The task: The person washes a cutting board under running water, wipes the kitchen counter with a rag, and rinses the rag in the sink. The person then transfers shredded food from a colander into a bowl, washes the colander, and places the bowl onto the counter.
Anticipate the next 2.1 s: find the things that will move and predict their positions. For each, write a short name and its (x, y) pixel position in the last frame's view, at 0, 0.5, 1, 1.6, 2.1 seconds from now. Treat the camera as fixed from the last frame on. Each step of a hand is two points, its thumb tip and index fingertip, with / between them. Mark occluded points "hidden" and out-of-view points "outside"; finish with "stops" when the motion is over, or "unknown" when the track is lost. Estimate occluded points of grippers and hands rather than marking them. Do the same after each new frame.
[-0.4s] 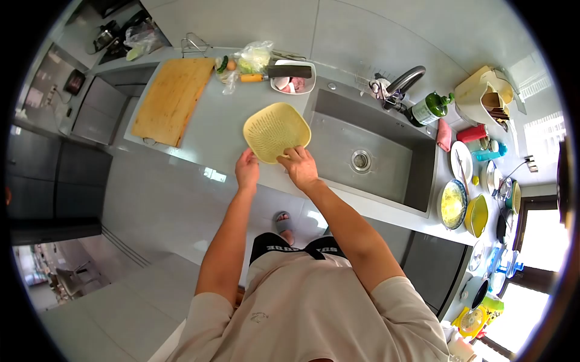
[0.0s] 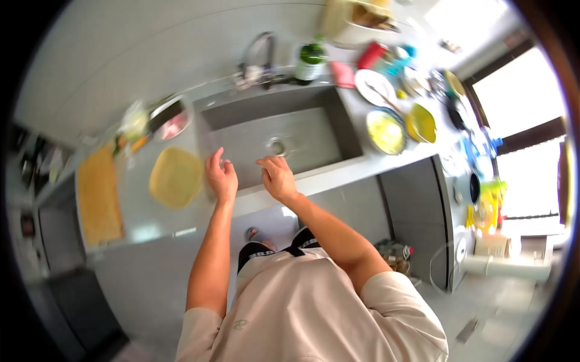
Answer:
blue-patterned bowl of shredded food: (387, 132) (387, 132) (373, 131) (173, 188) (118, 214)
left hand: (229, 163)/(223, 149) (371, 140)/(364, 135) (360, 145)/(351, 132) (163, 234)/(151, 220) (118, 244)/(113, 236)
right hand: (268, 171)/(261, 162) (402, 157)/(407, 157) (394, 151)/(401, 142) (210, 198)/(214, 173) (134, 216)/(132, 200)

